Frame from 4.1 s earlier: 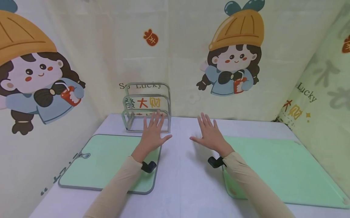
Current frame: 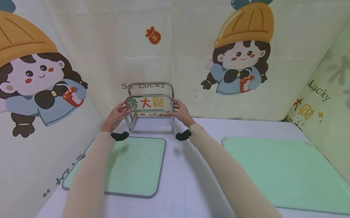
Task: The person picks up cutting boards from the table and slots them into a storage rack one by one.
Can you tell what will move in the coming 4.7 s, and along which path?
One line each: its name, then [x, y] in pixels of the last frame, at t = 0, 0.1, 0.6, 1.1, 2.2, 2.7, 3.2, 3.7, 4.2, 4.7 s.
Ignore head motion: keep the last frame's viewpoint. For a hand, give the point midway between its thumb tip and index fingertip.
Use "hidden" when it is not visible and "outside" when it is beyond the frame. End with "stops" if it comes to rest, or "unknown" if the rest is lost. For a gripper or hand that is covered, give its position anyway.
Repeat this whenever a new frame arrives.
metal wire storage rack: [151, 108] [151, 108] [153, 108] [156, 109] [162, 110] [167, 110] [171, 110] [174, 110] [174, 110] [178, 111]
left hand: [127, 105] [127, 105] [129, 105] [132, 106] [139, 107] [143, 107] [147, 107] [150, 108] [151, 108] [155, 108]
right hand: [168, 106] [168, 106] [170, 107] [174, 107] [182, 108] [187, 109] [191, 109] [194, 109] [196, 110] [200, 110]

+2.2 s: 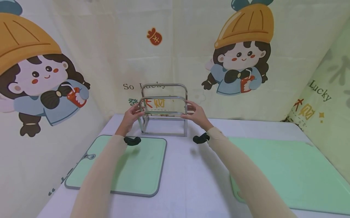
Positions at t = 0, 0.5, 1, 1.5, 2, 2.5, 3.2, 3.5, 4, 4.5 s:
metal wire storage rack: [164, 110] [168, 110] [172, 110] [175, 110] [175, 110] [179, 111] [184, 111] [186, 112] [187, 111] [191, 112]
left hand: [140, 107] [145, 107] [149, 107] [152, 108] [152, 108] [157, 108] [161, 109] [163, 109] [164, 109] [169, 109]
right hand: [183, 108] [188, 109] [191, 109] [195, 109] [196, 110] [200, 110] [206, 110] [207, 110] [209, 110] [214, 111]

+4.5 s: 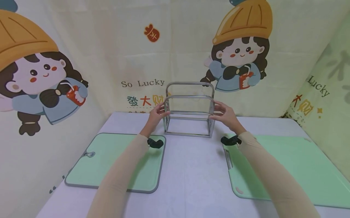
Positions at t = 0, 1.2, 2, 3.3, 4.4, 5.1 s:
left hand: [167, 107] [170, 109] [171, 110] [168, 109] [186, 119] [202, 135]
right hand: [212, 108] [216, 109] [218, 110] [215, 110] [224, 118] [232, 126]

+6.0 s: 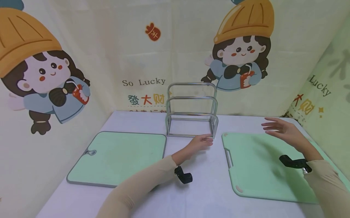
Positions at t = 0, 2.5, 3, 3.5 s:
left hand: [212, 140] [229, 150] stops

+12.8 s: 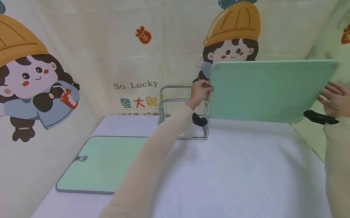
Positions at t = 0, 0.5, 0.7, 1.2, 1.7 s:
large mint green cutting board with metal handle: [266, 91] [255, 90] [251, 89] [242, 87] [233, 87]
left hand: [212, 86] [203, 85] [199, 85] [191, 84] [183, 84]

